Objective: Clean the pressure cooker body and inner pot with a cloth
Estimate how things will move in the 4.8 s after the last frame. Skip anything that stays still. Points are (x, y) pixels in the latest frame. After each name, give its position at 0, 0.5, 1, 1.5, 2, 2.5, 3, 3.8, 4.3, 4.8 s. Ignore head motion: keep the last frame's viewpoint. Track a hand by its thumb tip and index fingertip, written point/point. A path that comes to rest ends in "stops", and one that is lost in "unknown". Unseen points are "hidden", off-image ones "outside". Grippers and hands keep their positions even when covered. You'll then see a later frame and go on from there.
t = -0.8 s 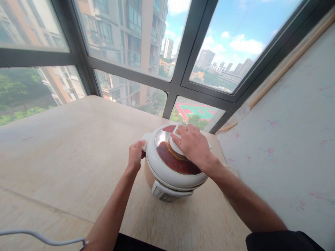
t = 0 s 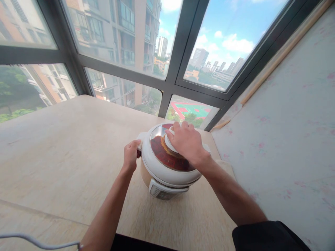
white and maroon cooker lid: (172, 150) (172, 150) (174, 150) (185, 139) (211, 142) (229, 147) (214, 145) (191, 137) (186, 135) (191, 135)
right hand: (167, 131)/(176, 128) (168, 130)/(177, 128) (169, 129)/(177, 127) (181, 113)/(188, 119) (207, 113)/(212, 123) (227, 126)/(226, 130) (215, 129)/(216, 134) (191, 128)/(196, 129) (187, 131)/(192, 131) (186, 133)/(191, 132)

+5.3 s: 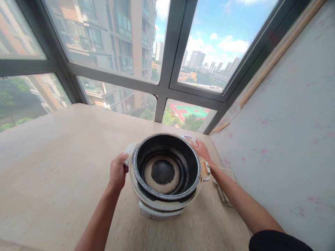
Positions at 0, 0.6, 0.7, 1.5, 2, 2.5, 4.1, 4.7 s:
pressure cooker body: (164, 187) (157, 197) (150, 202) (146, 207) (146, 190) stops
black-lined inner pot: (166, 167) (159, 174) (153, 179) (152, 176) (155, 173) (154, 173) (289, 224) outside
left hand: (128, 155)/(126, 161) (116, 162)/(115, 169) (109, 164)/(107, 172) (109, 160)/(107, 168) (99, 165)/(108, 162) (102, 172)/(108, 170) (249, 236)/(252, 217) outside/(219, 245)
right hand: (193, 144)/(194, 143) (195, 163)/(194, 162) (192, 167)/(191, 165) (189, 169)/(189, 167) (195, 161)/(191, 156) (191, 161)/(190, 162) (316, 195)/(315, 185) (269, 232)/(269, 224)

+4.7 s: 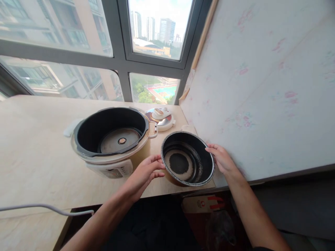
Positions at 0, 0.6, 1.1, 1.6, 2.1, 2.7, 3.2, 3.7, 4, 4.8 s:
black-lined inner pot: (187, 160) (176, 149) (172, 144) stops
beige patterned cloth: (188, 130) (188, 130) (188, 130) (190, 126) (190, 94) (2, 107) hidden (95, 123) (73, 138) (88, 117)
left hand: (168, 164)/(165, 158) (161, 160)/(161, 154) (161, 163)/(158, 156) (161, 175)/(162, 173) (164, 185)/(167, 183) (120, 168)/(101, 129) (122, 143)/(85, 100) (69, 127)/(59, 119) (76, 126)/(76, 122) (74, 124)/(78, 123)
right hand: (204, 148)/(206, 146) (191, 137)/(192, 135) (190, 132)/(191, 130) (187, 129)/(189, 128) (198, 103)/(202, 92) (127, 120)/(126, 114) (115, 111)/(121, 119) (116, 123)/(118, 124) (97, 140)/(91, 140) (117, 124)/(120, 125)

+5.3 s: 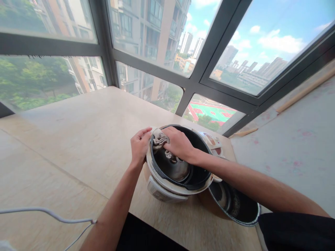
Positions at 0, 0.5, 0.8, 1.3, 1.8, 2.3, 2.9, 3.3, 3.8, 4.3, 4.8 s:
beige patterned cloth: (163, 144) (185, 173) (190, 137) (165, 142) (186, 165) (183, 145) (173, 172) (180, 162) (171, 156) (179, 166) (163, 152)
right hand: (165, 143)/(159, 137) (193, 173)/(185, 173) (194, 135)/(192, 135) (166, 139)/(163, 133) (190, 163)/(181, 160) (183, 142)/(182, 138) (175, 172)/(165, 175) (182, 155)/(177, 154) (174, 153)/(165, 149) (183, 166)/(174, 162) (163, 145)/(152, 132)

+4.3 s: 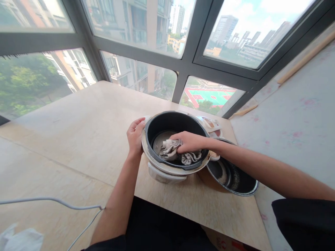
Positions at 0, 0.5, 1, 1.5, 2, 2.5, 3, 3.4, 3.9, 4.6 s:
beige patterned cloth: (177, 151) (156, 138) (171, 161) (181, 218) (228, 204) (219, 204) (190, 190) (153, 183) (160, 192) (207, 215)
right hand: (180, 150)/(171, 148) (155, 132)/(143, 120) (153, 183)/(153, 173) (191, 223)/(176, 209) (228, 192)/(217, 171) (219, 195)/(211, 175) (198, 200)/(192, 191) (147, 183)/(144, 179) (155, 194)/(150, 182) (207, 209)/(203, 189)

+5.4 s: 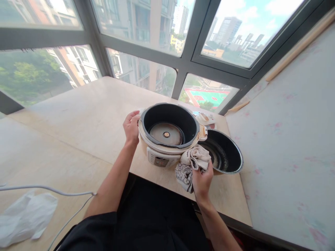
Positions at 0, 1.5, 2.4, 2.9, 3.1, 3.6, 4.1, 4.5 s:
pressure cooker body: (169, 136) (151, 127) (150, 123) stops
beige patterned cloth: (192, 166) (157, 125) (169, 117) (146, 106) (143, 110) (149, 110) (142, 120) (161, 135)
left hand: (140, 117)/(139, 113) (134, 102)/(133, 101) (131, 101)/(133, 100) stops
right hand: (193, 160)/(198, 153) (167, 123)/(152, 120) (169, 121)/(168, 126) (134, 114)/(138, 116) (132, 124)/(133, 125) (152, 104)/(150, 103) (140, 115)/(140, 112) (162, 133)/(155, 133)

